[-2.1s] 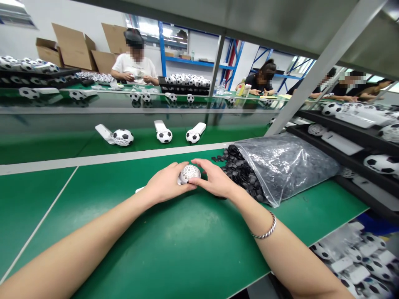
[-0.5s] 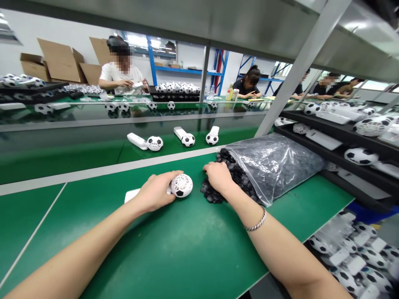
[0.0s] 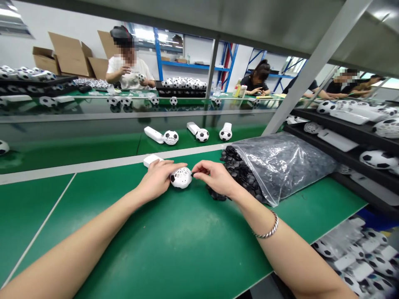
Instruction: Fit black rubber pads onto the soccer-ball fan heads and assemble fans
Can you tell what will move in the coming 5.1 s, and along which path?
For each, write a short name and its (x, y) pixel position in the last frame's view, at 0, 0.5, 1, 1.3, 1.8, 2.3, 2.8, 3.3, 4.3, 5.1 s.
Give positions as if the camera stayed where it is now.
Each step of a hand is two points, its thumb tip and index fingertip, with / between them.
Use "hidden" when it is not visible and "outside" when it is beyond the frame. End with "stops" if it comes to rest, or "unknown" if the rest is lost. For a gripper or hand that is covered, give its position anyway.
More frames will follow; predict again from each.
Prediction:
white soccer-ball handheld fan: (173, 174) (166, 176) (163, 181) (159, 181) (170, 175) (171, 175) (170, 175) (169, 175) (171, 171) (172, 177)
black rubber pad: (193, 174) (187, 178) (182, 183) (183, 183) (174, 184) (172, 184) (171, 184) hidden hidden hidden
black rubber pad: hidden hidden hidden hidden hidden (196, 172) (186, 182) (184, 183) (166, 177) hidden
left hand: (167, 177)/(186, 165) (189, 189)/(186, 167) (188, 188)/(185, 168) (186, 191)/(184, 168) (184, 192)/(189, 170) (180, 192)/(188, 171) (184, 193)/(188, 171) (186, 188)/(190, 171) (176, 182)/(178, 166) (176, 188)/(183, 171)
right hand: (196, 175)/(192, 173) (186, 182)/(183, 178) (184, 182)/(184, 170) (207, 174)/(210, 170) (206, 170)/(206, 171) (195, 175)/(194, 174) (190, 182)/(187, 182) (186, 182)/(188, 181) (211, 180)/(210, 179) (190, 179)/(185, 179)

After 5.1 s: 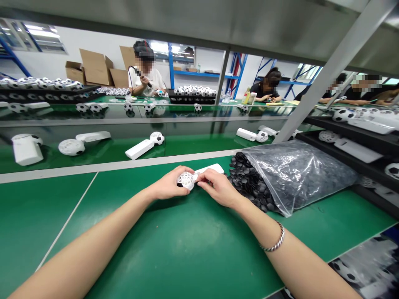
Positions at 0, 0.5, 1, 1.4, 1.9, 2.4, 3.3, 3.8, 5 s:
white soccer-ball handheld fan: (195, 177) (194, 176) (194, 177) (195, 176) (193, 177) (175, 137) (245, 132) stops
white soccer-ball handheld fan: (82, 143) (82, 143) (82, 143) (82, 143) (82, 143) (82, 143) (148, 128) (174, 163) (197, 178)
left hand: (188, 190)/(194, 174) (188, 190)/(194, 174) (194, 192)/(194, 174) (194, 189)/(195, 174) (192, 188)/(195, 175) (175, 151)/(171, 141) (144, 146)/(147, 137) (168, 179)/(170, 165) (194, 188)/(190, 170)
right hand: (201, 183)/(197, 183) (202, 181)/(195, 178) (198, 185)/(194, 186) (196, 185)/(195, 187) (193, 186)/(196, 185) (201, 180)/(201, 181) (228, 177)/(221, 179) (227, 178)/(219, 180) (213, 171)/(211, 172)

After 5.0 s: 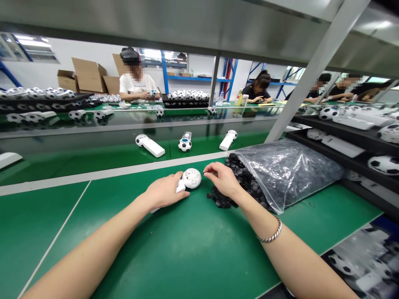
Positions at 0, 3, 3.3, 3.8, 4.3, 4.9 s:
white soccer-ball handheld fan: (185, 183) (190, 176) (186, 180) (186, 180) (186, 182) (178, 193)
black rubber pad: (204, 174) hidden (193, 184) (193, 184) (194, 185) (196, 190)
left hand: (188, 192)/(184, 174) (195, 182)/(188, 175) (197, 186)/(192, 172) (196, 187)/(192, 173) (195, 187)/(191, 171) (161, 156)/(152, 145)
right hand: (206, 174)/(205, 175) (191, 183)/(192, 170) (194, 184)/(192, 172) (193, 184)/(192, 172) (196, 185)/(193, 172) (229, 171)/(231, 168)

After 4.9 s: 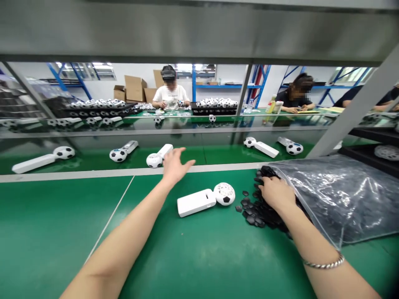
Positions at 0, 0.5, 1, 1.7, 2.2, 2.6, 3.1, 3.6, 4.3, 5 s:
white soccer-ball handheld fan: (209, 199) (209, 199) (209, 199) (209, 188) (207, 188) (209, 188) (209, 186) (209, 185) (220, 188) (219, 187)
white soccer-ball handheld fan: (159, 156) (161, 162) (126, 186) (122, 191) stops
black rubber pad: (226, 199) (226, 199) (226, 199) (213, 194) (206, 193) (207, 193) hidden hidden hidden hidden
black rubber pad: hidden hidden hidden (236, 185) (230, 187) (221, 198) (219, 197) (215, 197) hidden hidden
black rubber pad: hidden hidden hidden hidden hidden hidden hidden hidden (238, 194) (228, 198)
left hand: (193, 161)/(185, 150) (163, 170)/(163, 161) (159, 195)/(157, 178) (203, 192)/(220, 180) (201, 192)/(221, 182) (218, 207)/(221, 181) (220, 201)/(220, 181) (219, 203)/(220, 182) (222, 206)/(229, 191) (225, 210)/(228, 186)
right hand: (262, 184)/(264, 181) (258, 185)/(256, 185) (252, 190)/(249, 189) (237, 185)/(235, 186) (235, 188)/(231, 187) (225, 200)/(224, 199) (221, 198)/(222, 185) (245, 186)/(246, 187) (239, 193)/(238, 192) (223, 205)/(221, 209)

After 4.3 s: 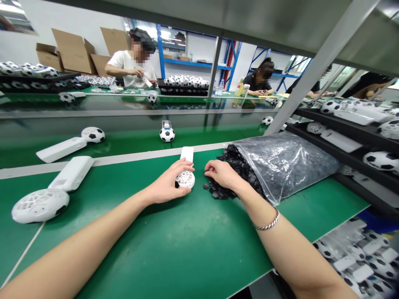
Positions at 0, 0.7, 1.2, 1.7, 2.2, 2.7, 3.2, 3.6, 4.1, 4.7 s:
black rubber pad: (206, 174) (195, 179) (186, 183) (189, 182) hidden hidden hidden hidden hidden hidden
black rubber pad: hidden hidden hidden hidden hidden hidden (215, 160) (192, 168) (189, 176) (184, 181)
left hand: (188, 188)/(195, 172) (191, 191)/(195, 168) (189, 188)/(191, 160) (192, 187)/(189, 164) (182, 181)/(184, 165) (182, 183)/(184, 164) (181, 183)/(184, 165) (182, 185)/(186, 167) (182, 186)/(186, 169) (187, 186)/(188, 169)
right hand: (206, 173)/(205, 172) (188, 187)/(186, 191) (188, 185)/(193, 172) (208, 162)/(210, 161) (218, 168)/(218, 168) (215, 168)/(216, 166) (216, 163)/(214, 160) (196, 171)/(192, 171) (194, 176)/(188, 176) (188, 180)/(186, 181)

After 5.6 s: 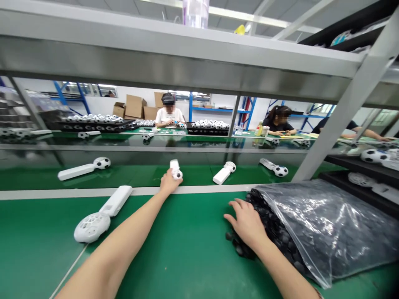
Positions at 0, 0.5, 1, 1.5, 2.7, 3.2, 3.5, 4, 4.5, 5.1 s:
white soccer-ball handheld fan: (176, 170) (241, 180) stops
white soccer-ball handheld fan: (102, 216) (105, 217) (161, 218) (200, 211) (203, 217) (201, 218) (201, 213) stops
black rubber pad: hidden hidden hidden hidden (209, 222) (209, 220) (201, 220) stops
black rubber pad: hidden hidden hidden hidden hidden hidden hidden (230, 206) (213, 225) (210, 224)
left hand: (182, 179)/(174, 169) (121, 210)/(118, 198) (164, 241)/(167, 216) (211, 222)/(205, 197) (213, 226)/(209, 205) (205, 226)/(206, 204) (195, 216)/(212, 203) (195, 220)/(214, 204) (218, 234)/(213, 205) (216, 231)/(214, 208)
right hand: (228, 214)/(229, 205) (241, 215)/(238, 215) (238, 213)/(231, 211) (230, 214)/(227, 214) (212, 224)/(217, 214) (236, 209)/(239, 210) (235, 212)/(235, 210) (234, 207)/(228, 204) (215, 225)/(215, 225) (213, 225)/(211, 208)

